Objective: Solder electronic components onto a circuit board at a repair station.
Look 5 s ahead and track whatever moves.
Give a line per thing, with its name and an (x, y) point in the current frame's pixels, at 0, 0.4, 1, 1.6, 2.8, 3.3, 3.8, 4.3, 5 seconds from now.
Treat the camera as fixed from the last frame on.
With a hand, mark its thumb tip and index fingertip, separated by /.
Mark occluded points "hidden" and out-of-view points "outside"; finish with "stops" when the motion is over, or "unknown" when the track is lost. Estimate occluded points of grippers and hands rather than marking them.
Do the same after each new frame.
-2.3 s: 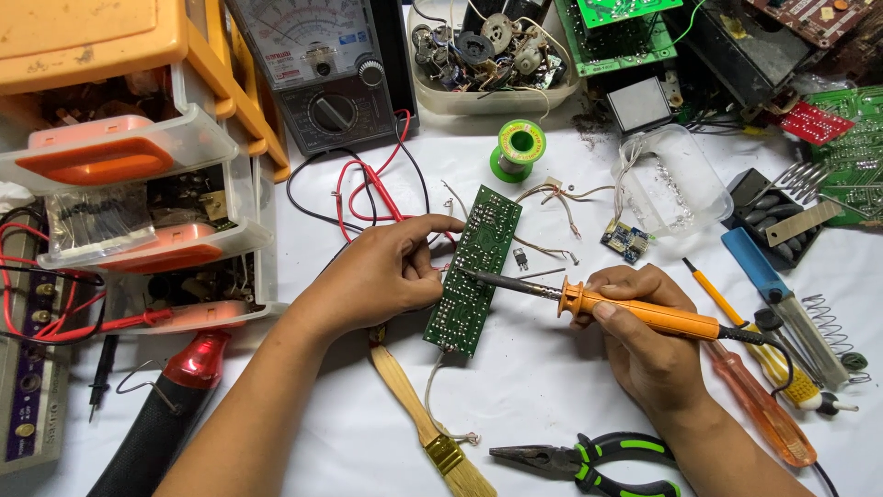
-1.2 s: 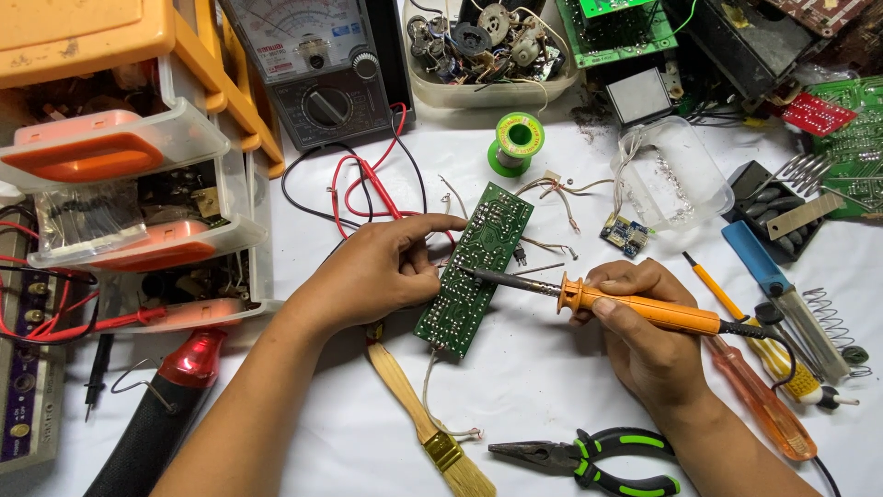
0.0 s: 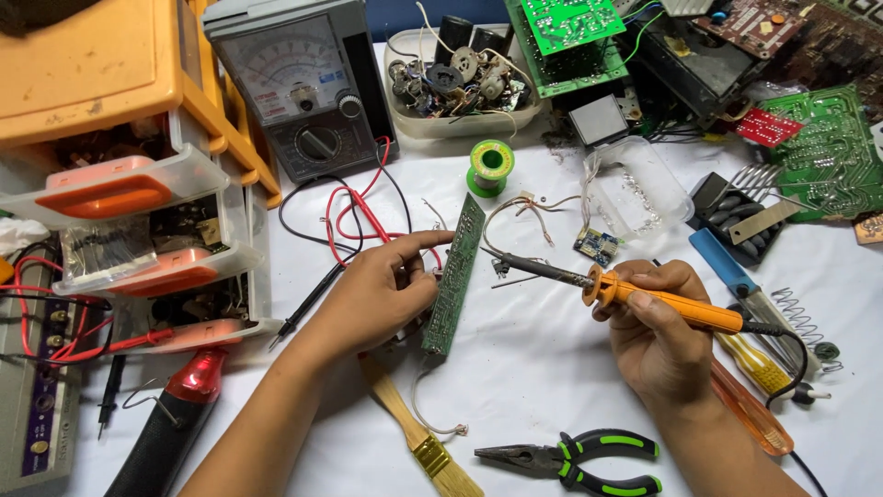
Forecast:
narrow green circuit board: (454, 276) (457, 264) (425, 256) (458, 262) (463, 263) (463, 280) stops
orange soldering iron: (628, 294) (623, 295) (641, 286) (646, 281) (608, 311) (596, 313) (591, 312) (588, 312) (595, 307)
left hand: (426, 283)/(457, 240) (424, 276)/(443, 226) (401, 260)/(418, 216) (448, 283)/(459, 251) (427, 273)/(453, 245) (428, 285)/(453, 256) (430, 280)/(457, 255) (434, 276)/(462, 246) (424, 278)/(456, 243)
right hand: (637, 302)/(642, 289) (626, 298)/(636, 284) (643, 286)/(654, 276) (652, 284)/(661, 278) (603, 315)/(611, 305) (590, 319)/(600, 306) (586, 317)/(594, 307) (584, 316)/(591, 305) (594, 310)/(600, 300)

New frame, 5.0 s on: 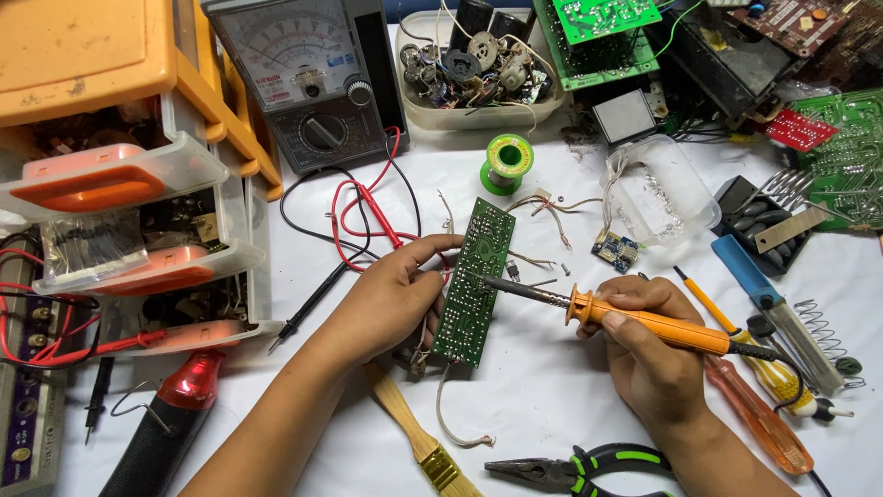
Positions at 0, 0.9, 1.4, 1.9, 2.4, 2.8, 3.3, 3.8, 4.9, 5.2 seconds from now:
narrow green circuit board: (473, 282) (472, 282) (472, 285) (471, 285) (472, 286) (473, 283) (472, 282) (467, 286) (454, 281) (457, 278)
orange soldering iron: (614, 318) (609, 321) (609, 319) (609, 316) (608, 317) (610, 317) (610, 315) (625, 311) (647, 303) (646, 305)
left hand: (433, 281)/(467, 243) (431, 281)/(468, 243) (433, 281)/(469, 244) (436, 280)/(470, 245) (432, 280)/(468, 245) (428, 281)/(469, 242) (428, 280)/(469, 242) (401, 283)/(413, 236) (388, 342)/(400, 298) (394, 336)/(408, 294)
right hand: (613, 320)/(620, 310) (603, 324)/(612, 313) (605, 322)/(610, 312) (602, 317)/(609, 309) (602, 317)/(607, 310) (604, 318)/(610, 310) (605, 317)/(609, 309) (622, 311)/(629, 305) (647, 307)/(657, 295) (648, 307)/(660, 295)

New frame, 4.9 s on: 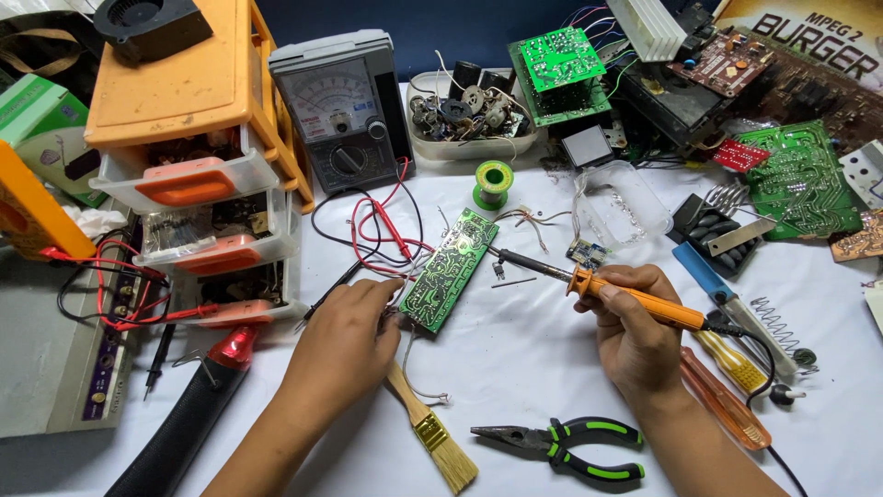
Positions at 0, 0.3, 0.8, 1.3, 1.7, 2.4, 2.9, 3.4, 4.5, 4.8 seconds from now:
narrow green circuit board: (447, 272) (450, 271) (458, 277) (484, 287) (485, 287) (462, 276) (450, 271) (448, 281) stops
orange soldering iron: (607, 290) (607, 292) (625, 285) (660, 275) (656, 275) (649, 279) (613, 294) (591, 304) stops
left hand: (391, 321)/(403, 286) (397, 318)/(410, 284) (435, 326)/(419, 304) (478, 340)/(450, 333) (455, 313)/(451, 300) (443, 293)/(438, 293) (419, 265)/(421, 270) (422, 268)/(432, 266) (426, 273)/(435, 279) (429, 273)/(433, 279)
right hand: (606, 292)/(616, 283) (607, 292)/(619, 284) (625, 284)/(635, 278) (667, 277)/(677, 275) (663, 277)/(674, 276) (656, 281)/(665, 272) (615, 299)/(623, 291) (591, 309)/(598, 298) (575, 310)/(582, 300) (583, 311)/(588, 299)

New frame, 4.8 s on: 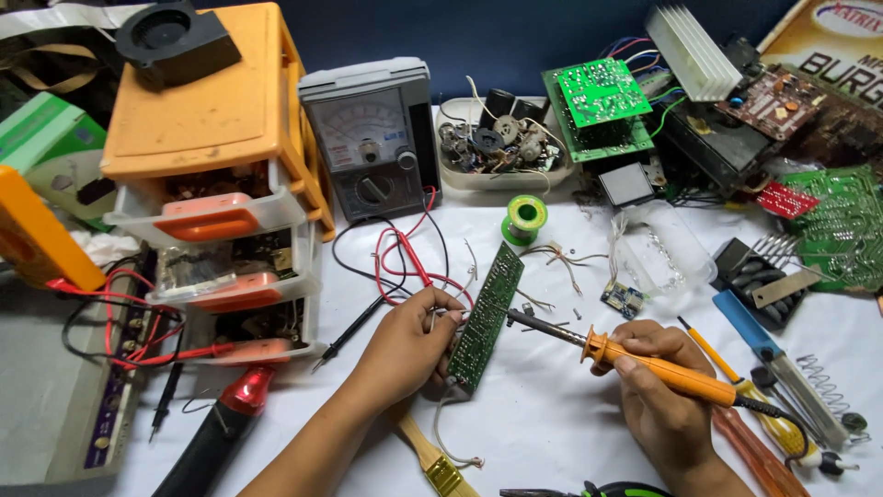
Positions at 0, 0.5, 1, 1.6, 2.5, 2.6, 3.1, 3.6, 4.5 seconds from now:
narrow green circuit board: (484, 320) (484, 318) (480, 313) (465, 312) stops
orange soldering iron: (629, 360) (636, 357) (648, 317) (604, 340) (593, 345) stops
left hand: (457, 315)/(461, 320) (458, 313)/(462, 320) (452, 313)/(461, 313) (437, 315)/(453, 307) (435, 313)/(457, 283) stops
right hand: (624, 365)/(630, 353) (636, 366)/(641, 354) (647, 317)/(655, 311) (598, 343)/(605, 333) (584, 350)/(592, 336) stops

